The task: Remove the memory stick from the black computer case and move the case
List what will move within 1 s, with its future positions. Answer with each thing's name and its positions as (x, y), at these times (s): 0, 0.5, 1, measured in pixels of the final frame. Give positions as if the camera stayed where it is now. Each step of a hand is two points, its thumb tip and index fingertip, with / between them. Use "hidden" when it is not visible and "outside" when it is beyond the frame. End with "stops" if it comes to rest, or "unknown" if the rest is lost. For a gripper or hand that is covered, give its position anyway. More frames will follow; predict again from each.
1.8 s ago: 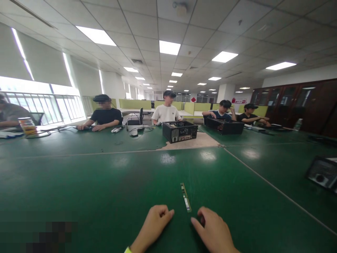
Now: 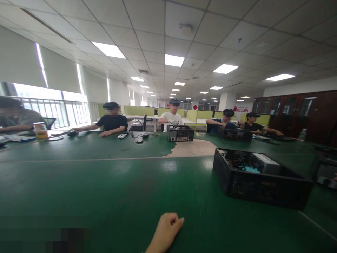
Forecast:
black computer case with teal fan: (258, 176) (252, 177) (229, 220)
left hand: (184, 219)/(176, 230) (184, 215)/(175, 226) (213, 165)/(204, 173)

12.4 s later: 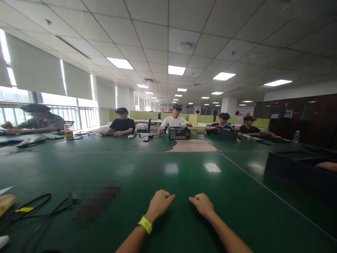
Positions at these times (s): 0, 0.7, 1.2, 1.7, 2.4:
black computer case with mesh panel: (301, 174) (301, 174) (258, 177) (223, 174) (225, 174)
left hand: (175, 195)/(168, 205) (175, 221)/(174, 211) (175, 217)/(166, 202) (170, 213)/(162, 200) (172, 219)/(166, 207)
right hand: (191, 198)/(196, 208) (198, 225)/(200, 225) (257, 182)/(265, 170) (217, 181)/(224, 176) (217, 181)/(224, 177)

